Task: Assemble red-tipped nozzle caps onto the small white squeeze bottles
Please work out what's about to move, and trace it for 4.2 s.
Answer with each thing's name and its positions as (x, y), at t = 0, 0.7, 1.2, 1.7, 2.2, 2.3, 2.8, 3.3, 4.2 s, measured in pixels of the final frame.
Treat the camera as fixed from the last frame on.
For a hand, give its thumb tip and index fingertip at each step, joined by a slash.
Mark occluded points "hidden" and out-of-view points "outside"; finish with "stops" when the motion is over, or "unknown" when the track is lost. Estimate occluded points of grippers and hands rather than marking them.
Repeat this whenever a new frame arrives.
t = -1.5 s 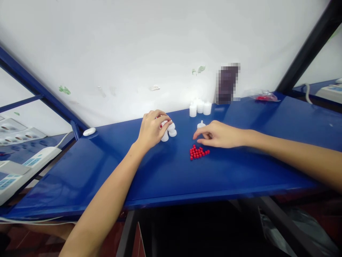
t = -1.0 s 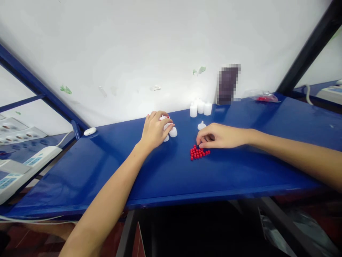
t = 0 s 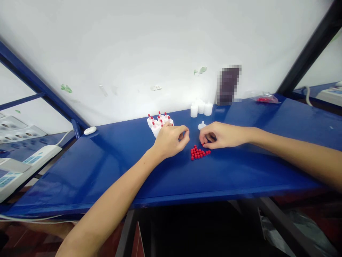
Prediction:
white nozzle cap: (202, 126) (202, 126) (199, 128) (192, 135) (195, 139) (197, 141) (195, 137) (170, 118) (167, 127)
small red tip: (203, 144) (202, 121) (200, 122) (191, 127) (191, 130) (192, 132) (191, 129) (164, 114) hidden
left hand: (186, 133)/(188, 136) (188, 136)/(190, 141) (190, 134)/(184, 143) (189, 137)/(190, 130) (194, 142)/(190, 134) (196, 144)/(190, 136) (198, 139)/(192, 131) (168, 116)/(167, 111) (171, 122)/(175, 119)
right hand: (205, 147)/(205, 147) (205, 123)/(203, 122) (199, 124)/(201, 122) (195, 139)/(191, 128) (199, 142)/(191, 132) (200, 144)/(191, 134) (197, 138)/(189, 130) (202, 123)/(200, 122) (210, 112)/(205, 101)

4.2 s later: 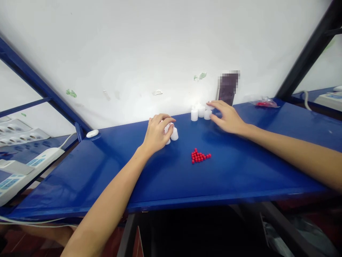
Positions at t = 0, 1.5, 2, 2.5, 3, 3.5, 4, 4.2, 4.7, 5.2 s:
white nozzle cap: (209, 108) (198, 134) (197, 139) (194, 136) (196, 138) (197, 137) (196, 138) (196, 137) (193, 137) (200, 129)
left hand: (172, 126)/(176, 122) (190, 130)/(190, 129) (190, 133)/(192, 132) (195, 139)/(195, 129) (191, 143)/(197, 132) (194, 140)/(200, 130) (192, 140)/(198, 133) (193, 140)/(198, 132) (192, 140)/(196, 133) (184, 135)/(182, 136)
right hand: (211, 116)/(205, 105) (201, 133)/(199, 134) (201, 138)/(197, 137) (197, 137)/(193, 125) (196, 141)/(191, 130) (197, 138)/(193, 130) (195, 140)/(194, 131) (195, 140)/(195, 131) (194, 139)/(191, 131) (206, 125)/(201, 122)

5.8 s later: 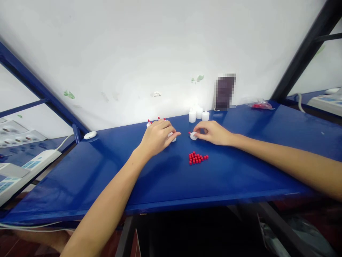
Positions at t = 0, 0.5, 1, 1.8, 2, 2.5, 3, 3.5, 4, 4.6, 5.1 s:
white nozzle cap: (194, 136) (182, 136) (168, 138) (161, 137) (161, 137) (161, 137) (161, 137) (161, 137) (161, 137) hidden hidden
small red tip: (189, 133) (181, 130) (173, 131) (159, 132) (159, 132) (159, 132) (159, 132) (159, 132) (159, 132) hidden hidden
white nozzle cap: (206, 114) (206, 114) (204, 115) (195, 133) (194, 135) (188, 137) (191, 131) (190, 128) (197, 130) (196, 137) (196, 137)
left hand: (179, 133)/(174, 134) (179, 134)/(183, 133) (173, 139)/(175, 136) (195, 144)/(182, 152) (191, 144)/(179, 152) (188, 144)/(178, 150) (190, 144)/(179, 152) (193, 145)/(195, 140) (189, 141)/(190, 138) stops
right hand: (193, 134)/(194, 135) (195, 138)/(186, 129) (205, 120)/(202, 112) (199, 138)/(191, 136) (197, 143)/(190, 136) (193, 150)/(183, 137) (195, 143)/(185, 132) (193, 141)/(188, 126) (194, 135)/(193, 132) (194, 137)/(192, 139) (194, 138)/(193, 138)

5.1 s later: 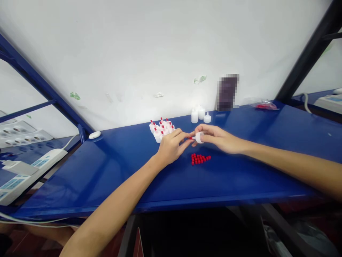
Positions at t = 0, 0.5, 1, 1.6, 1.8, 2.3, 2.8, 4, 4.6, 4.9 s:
white nozzle cap: (199, 138) (200, 139) (209, 132) (202, 140) (197, 145) (188, 133) (173, 137) hidden hidden hidden
small red tip: (191, 138) (194, 138) (197, 136) (200, 134) (195, 137) (185, 127) (172, 129) (172, 136) hidden hidden
white nozzle cap: (207, 118) (207, 118) (207, 118) (207, 118) (207, 118) (207, 118) (207, 118) (202, 130) (202, 133) (204, 134)
small red tip: hidden hidden hidden hidden hidden hidden hidden hidden (192, 143) (192, 133)
left hand: (193, 140)/(191, 138) (193, 140)/(194, 134) (185, 134)/(187, 130) (180, 133)/(185, 131) (195, 142)/(198, 139) (185, 130)/(186, 129) (172, 131)/(173, 132) (190, 154)/(195, 154) (192, 143)/(195, 142) (192, 134)/(193, 132)
right hand: (196, 138)/(196, 138) (197, 138)/(201, 139) (205, 130)/(210, 138) (199, 141)/(197, 137) (199, 149)/(198, 141) (196, 139)/(195, 131) (213, 119)/(212, 115) (201, 129)/(199, 130) (199, 134)/(200, 133) (203, 135)/(203, 132)

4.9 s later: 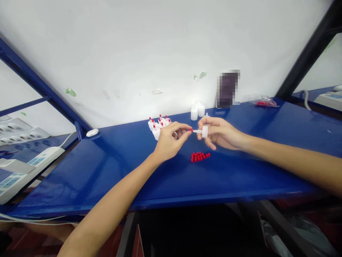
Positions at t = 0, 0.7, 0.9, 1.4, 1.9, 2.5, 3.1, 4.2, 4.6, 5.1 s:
white nozzle cap: (204, 131) (204, 132) (204, 132) (201, 133) (200, 133) (205, 128) (205, 128) (167, 124) (166, 131) (165, 131)
small red tip: (191, 131) (192, 132) (192, 131) (193, 130) hidden hidden hidden (171, 117) (172, 127) (170, 127)
white nozzle cap: (207, 116) (207, 116) (207, 116) (207, 116) (207, 116) (207, 116) (207, 116) (207, 116) (204, 120) (191, 130)
left hand: (191, 132)/(192, 130) (193, 133)/(194, 130) (193, 133)/(194, 130) (191, 135)/(194, 129) (191, 137)/(196, 130) (182, 130)/(185, 118) (182, 131)/(185, 127) (176, 121)/(175, 119) (175, 129)/(173, 127) (173, 129)/(170, 130)
right hand: (202, 132)/(203, 129) (202, 133)/(202, 130) (203, 133)/(201, 129) (196, 134)/(200, 132) (197, 132)/(200, 132) (202, 128)/(203, 128) (204, 126)/(203, 131) (206, 124)/(201, 115) (208, 125)/(203, 120) (201, 138)/(191, 133)

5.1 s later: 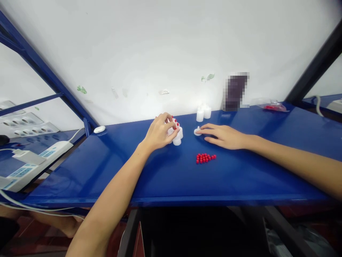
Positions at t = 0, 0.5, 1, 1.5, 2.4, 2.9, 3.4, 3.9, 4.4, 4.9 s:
white nozzle cap: (198, 131) (202, 131) (199, 131) (205, 132) (205, 135) (204, 140) (207, 137) (207, 138) (206, 140) (208, 143)
left hand: (179, 129)/(176, 130) (189, 135)/(188, 138) (217, 160)/(214, 150) (218, 159)/(215, 156) (197, 149)/(199, 149) (200, 139)/(202, 137) (199, 132)/(199, 131) (202, 135)/(201, 137) (198, 131)/(197, 133) (198, 131)/(196, 134)
right hand: (206, 139)/(196, 134) (208, 134)/(200, 133) (206, 137)/(197, 134) (205, 136)/(205, 137) (204, 138)/(205, 132) (203, 145)/(203, 136) (203, 141)/(203, 141) (205, 142)/(205, 134) (204, 141)/(200, 140) (209, 142)/(202, 143)

